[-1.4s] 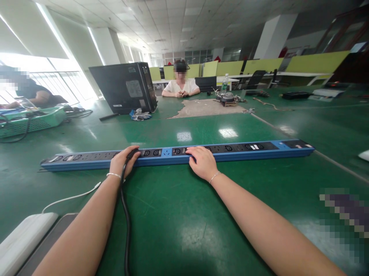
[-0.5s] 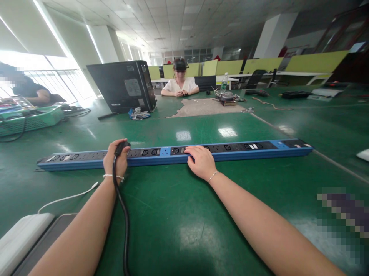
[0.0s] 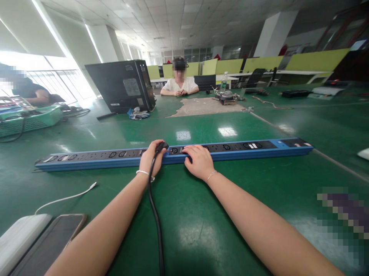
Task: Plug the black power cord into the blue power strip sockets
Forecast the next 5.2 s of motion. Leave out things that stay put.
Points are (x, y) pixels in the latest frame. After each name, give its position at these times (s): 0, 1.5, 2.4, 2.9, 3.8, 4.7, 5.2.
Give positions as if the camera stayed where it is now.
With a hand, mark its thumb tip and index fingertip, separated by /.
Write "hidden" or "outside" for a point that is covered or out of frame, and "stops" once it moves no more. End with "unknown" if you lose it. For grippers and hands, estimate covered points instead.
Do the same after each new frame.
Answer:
left hand: (164, 149)/(162, 142) (162, 151)/(162, 143) (164, 153)/(164, 146) (164, 153)/(164, 146) (160, 157)/(161, 147) (162, 157)/(162, 148) (163, 158)/(161, 148)
right hand: (187, 158)/(182, 152) (187, 158)/(182, 152) (187, 158)/(182, 152) (187, 157)/(182, 152) (159, 155)/(159, 152) (163, 154)/(160, 144) (164, 151)/(160, 147)

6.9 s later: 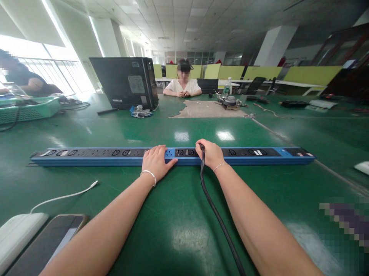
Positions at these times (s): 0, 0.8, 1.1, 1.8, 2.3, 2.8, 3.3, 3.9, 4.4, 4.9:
black power cord with plug: (202, 147) (202, 148) (202, 150) (202, 153) (203, 153) (203, 152) (203, 152) (236, 140) (246, 146) (247, 146)
right hand: (197, 145)/(195, 147) (198, 144)/(196, 142) (198, 147)/(197, 143) (198, 152)/(197, 145) (199, 152)/(198, 145) (199, 152)/(202, 144) (199, 151)/(200, 148) (241, 138)/(231, 138) (246, 145)/(241, 145) (247, 145)/(242, 145)

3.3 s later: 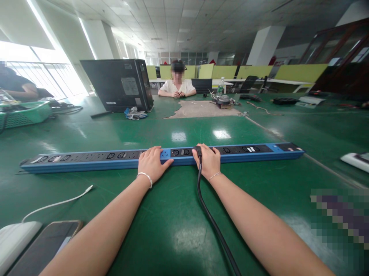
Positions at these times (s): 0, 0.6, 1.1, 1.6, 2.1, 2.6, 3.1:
black power cord with plug: (198, 151) (230, 138) (240, 144) stops
right hand: (194, 150)/(195, 147) (234, 136)/(225, 137) (240, 142)/(235, 142) (240, 143)/(236, 143) (239, 144)/(234, 143) (239, 146)/(235, 144) (236, 148)/(234, 144)

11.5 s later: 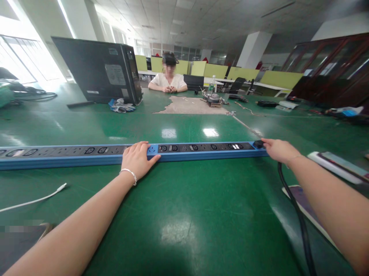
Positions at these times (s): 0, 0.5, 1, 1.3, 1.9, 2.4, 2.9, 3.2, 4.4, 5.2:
black power cord with plug: (259, 144) (259, 144) (259, 144) (272, 128) (253, 143) stops

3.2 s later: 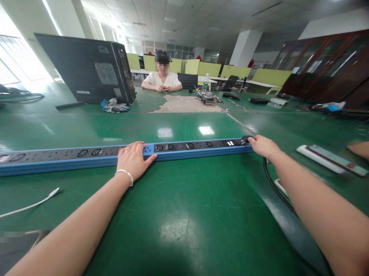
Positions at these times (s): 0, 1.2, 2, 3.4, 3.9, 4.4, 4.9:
black power cord with plug: (246, 139) (244, 141) (245, 141) (244, 140) (250, 125) (222, 140) (221, 140)
right hand: (249, 138)/(251, 144) (244, 140)/(248, 143) (244, 141)/(248, 144) (245, 139)/(249, 146) (252, 124)/(254, 134) (223, 139)/(227, 149) (222, 139)/(226, 149)

